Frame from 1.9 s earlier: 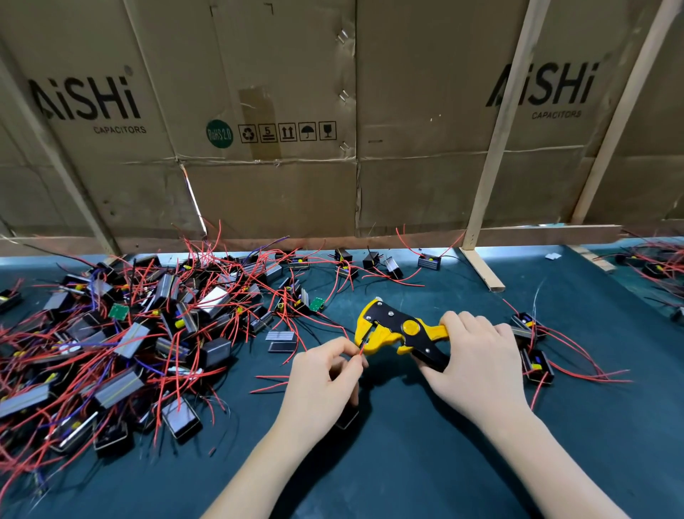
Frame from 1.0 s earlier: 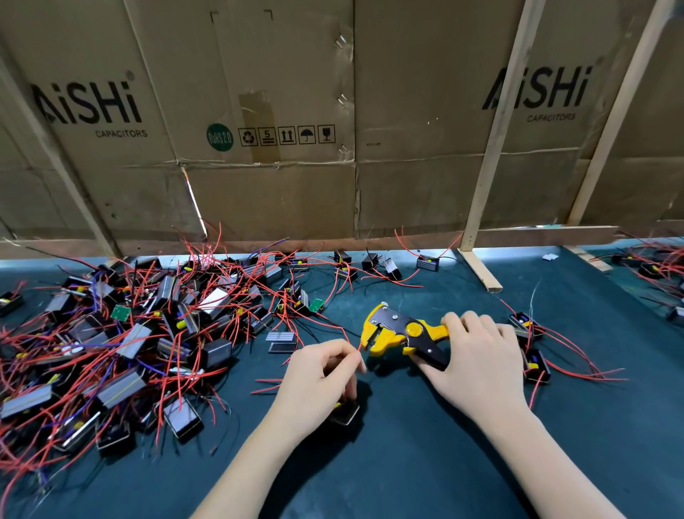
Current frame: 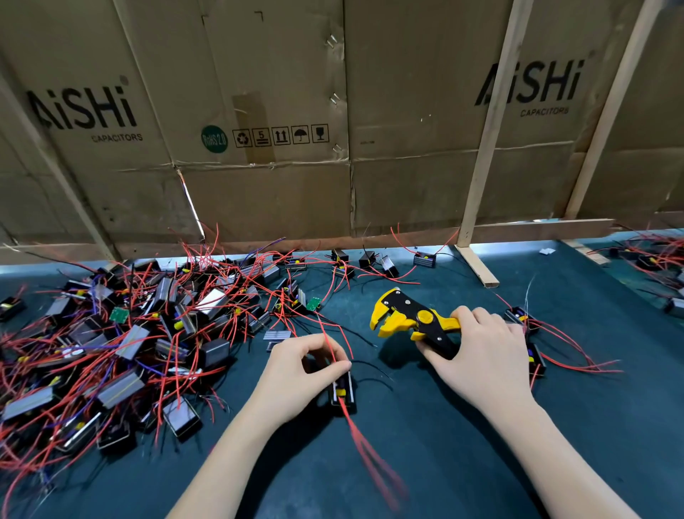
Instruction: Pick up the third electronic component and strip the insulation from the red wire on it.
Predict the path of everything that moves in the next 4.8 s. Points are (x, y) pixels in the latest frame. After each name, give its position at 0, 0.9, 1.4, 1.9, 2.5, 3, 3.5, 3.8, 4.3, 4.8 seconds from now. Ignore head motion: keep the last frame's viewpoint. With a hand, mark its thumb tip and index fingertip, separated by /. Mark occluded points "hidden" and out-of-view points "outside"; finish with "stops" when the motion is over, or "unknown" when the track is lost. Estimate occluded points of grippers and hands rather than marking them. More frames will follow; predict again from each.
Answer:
yellow and black wire stripper: (418, 319) (417, 322) (415, 324) (401, 327) (395, 328) (397, 335) (397, 327) (429, 308) (454, 288) (403, 325)
black component with red wires: (341, 394) (318, 390) (337, 406) (344, 410) (353, 413) (352, 415) (352, 416) (346, 417) (436, 368) (503, 332)
left hand: (346, 365)/(344, 367) (319, 347)/(327, 352) (346, 351)/(349, 362) (341, 351)/(343, 362) (346, 350)/(348, 362) (346, 352)/(347, 364) (349, 354)/(349, 366) (365, 365)/(344, 367) (387, 395)/(392, 348) (212, 310)/(198, 285)
right hand: (418, 344)/(456, 331) (419, 347)/(456, 333) (416, 351)/(457, 339) (409, 356)/(447, 341) (402, 357)/(438, 349) (400, 352)/(437, 353) (404, 352)/(444, 334) (425, 329)/(467, 325) (443, 308)/(473, 315) (392, 357)/(419, 360)

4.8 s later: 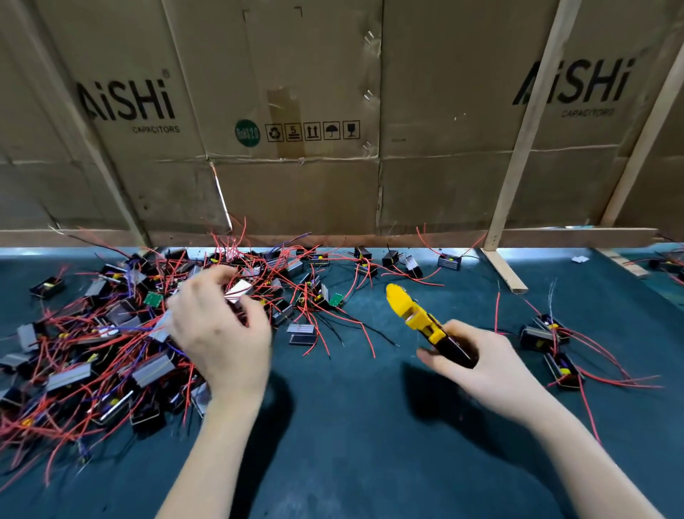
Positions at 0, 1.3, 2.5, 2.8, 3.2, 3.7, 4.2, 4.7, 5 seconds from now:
yellow and black wire stripper: (430, 325) (446, 319) (421, 332) (422, 334) (424, 333) (447, 321) (420, 335) stops
black component with red wires: (161, 327) hidden (363, 392) stops
left hand: (242, 299)/(229, 274) (374, 357)/(374, 360) (373, 347)/(373, 356) (374, 349)/(374, 358) (378, 351)/(376, 360) (381, 356)/(384, 367) (380, 357)/(387, 373) (374, 362)/(379, 375) (374, 361)/(379, 378)
right hand: (417, 357)/(445, 362) (441, 342)/(479, 335) (430, 360)/(467, 353) (431, 365)/(469, 362) (425, 350)/(469, 360) (447, 348)/(487, 337) (425, 358)/(463, 348) (428, 367)/(465, 355) (427, 370)/(464, 358)

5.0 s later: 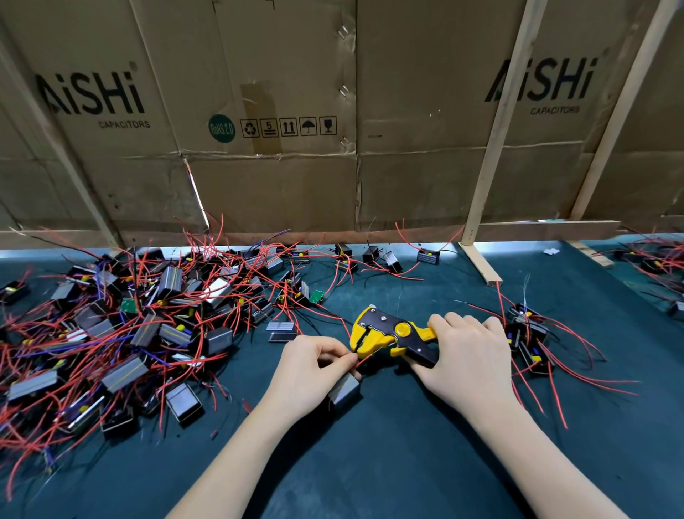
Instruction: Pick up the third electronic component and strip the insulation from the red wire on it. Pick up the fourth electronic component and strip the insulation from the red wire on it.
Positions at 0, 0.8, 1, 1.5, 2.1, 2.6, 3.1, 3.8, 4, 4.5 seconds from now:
yellow and black wire stripper: (397, 333) (402, 330) (423, 315) (442, 286) (407, 337) (420, 338) (460, 309) (463, 278) (392, 306) (424, 297)
black component with red wires: (344, 391) (344, 390) (339, 382) (417, 380) (430, 395) hidden hidden hidden (490, 347) hidden
black component with red wires: (172, 279) (172, 279) (172, 279) (172, 279) (172, 279) (172, 279) (172, 279) (198, 263) (291, 276) (354, 364)
left hand: (353, 356)/(358, 373) (356, 357)/(357, 371) (342, 346)/(341, 361) (339, 331)/(327, 274) (197, 306)/(176, 276) (190, 315)/(174, 303) (181, 305)/(173, 284) (201, 295)/(201, 273) (283, 300)/(291, 290) (356, 369)/(338, 365)
right hand: (406, 363)/(441, 350) (409, 363)/(446, 349) (422, 337)/(463, 328) (427, 309)/(454, 312) (405, 357)/(436, 348) (421, 376)/(443, 359) (467, 338)/(501, 321) (435, 300)/(460, 314) (376, 336)/(403, 343) (406, 321)/(431, 337)

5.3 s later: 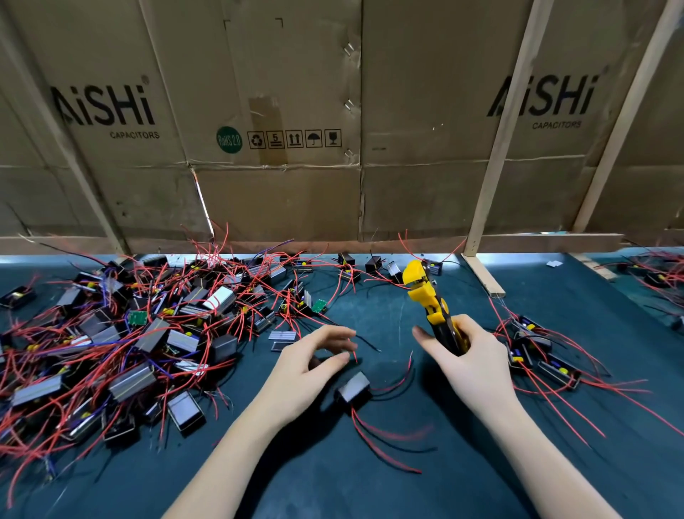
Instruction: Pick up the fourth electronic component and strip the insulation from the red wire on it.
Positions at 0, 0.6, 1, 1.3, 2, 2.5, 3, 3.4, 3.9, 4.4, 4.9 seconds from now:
yellow and black wire stripper: (433, 306) (432, 307) (429, 310) (419, 324) (404, 327) (403, 328) (429, 320) (412, 330) (410, 330) (409, 329) (401, 331)
black component with red wires: (354, 390) (341, 381) (319, 390) (319, 403) (320, 403) (320, 407) (320, 405) (316, 394) (319, 406) (315, 408) (309, 409)
left hand: (348, 359)/(359, 338) (356, 368)/(353, 368) (345, 333)/(355, 350) (350, 339)/(356, 356) (352, 340)/(357, 360) (354, 344)/(359, 364) (365, 370)/(368, 373) (352, 344)/(353, 354) (343, 330)/(359, 343) (354, 343)/(361, 361) (346, 345)/(349, 370)
right hand: (417, 329)/(439, 344) (415, 331)/(438, 343) (417, 334)/(447, 338) (417, 351)/(454, 342) (404, 351)/(439, 345) (405, 371)/(448, 369) (419, 340)/(458, 347) (409, 358)/(446, 349) (406, 356)/(444, 348) (406, 354)/(442, 347) (408, 358)/(440, 341)

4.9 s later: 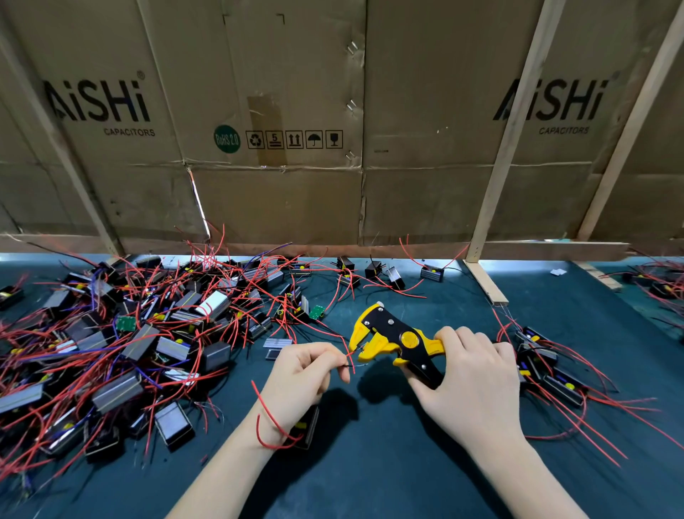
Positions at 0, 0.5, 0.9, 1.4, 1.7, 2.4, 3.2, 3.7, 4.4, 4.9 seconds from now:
yellow and black wire stripper: (402, 341) (400, 344) (401, 345) (400, 344) (422, 331) (490, 296) (465, 304) (457, 309) (403, 348) (401, 351)
black component with red wires: (303, 427) (306, 429) (306, 429) (306, 430) (305, 433) hidden hidden hidden (486, 333) (486, 333)
black component with red wires: (172, 350) (172, 350) (172, 350) (172, 350) (172, 350) hidden hidden (296, 361) hidden hidden
left hand: (343, 357)/(346, 383) (348, 360)/(350, 384) (348, 361)/(349, 385) (350, 361)/(350, 386) (355, 371)/(333, 387) (228, 306)/(233, 287) (214, 320)/(216, 316) (335, 338)/(352, 341) (356, 370)/(361, 384) (351, 374)/(355, 391)
right hand: (408, 370)/(442, 352) (403, 378)/(443, 375) (405, 381)/(445, 378) (405, 382)/(443, 372) (419, 351)/(456, 349) (460, 319)/(468, 326) (441, 325)/(450, 344) (433, 332)/(456, 348) (406, 375)/(439, 361) (413, 381)/(446, 373)

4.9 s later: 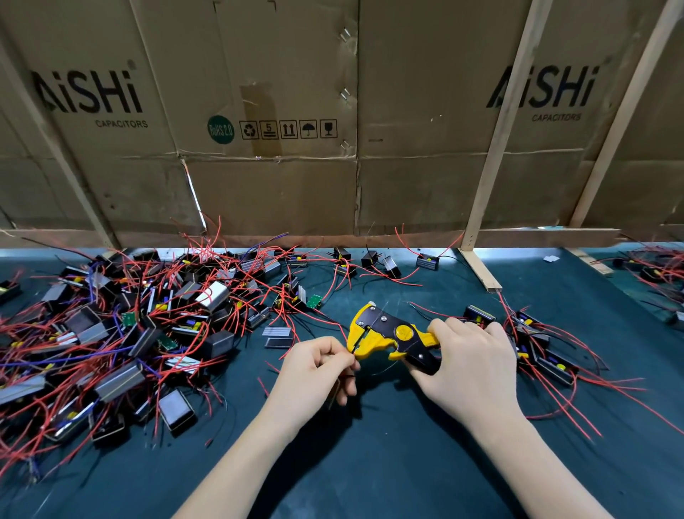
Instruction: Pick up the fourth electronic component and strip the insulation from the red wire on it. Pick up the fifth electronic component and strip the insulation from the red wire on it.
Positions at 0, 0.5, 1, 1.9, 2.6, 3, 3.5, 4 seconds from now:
black component with red wires: hidden (331, 389) (330, 390) (326, 388) (314, 362) (317, 363) stops
left hand: (348, 359)/(353, 374) (348, 361)/(354, 373) (348, 362)/(353, 374) (348, 361)/(351, 373) (347, 348)/(346, 360) stops
right hand: (409, 365)/(441, 356) (406, 362)/(439, 351) (405, 366)/(440, 358) (405, 358)/(438, 344) (397, 362)/(430, 348) (395, 358)/(426, 353) (397, 363)/(431, 365) (401, 350)/(439, 345)

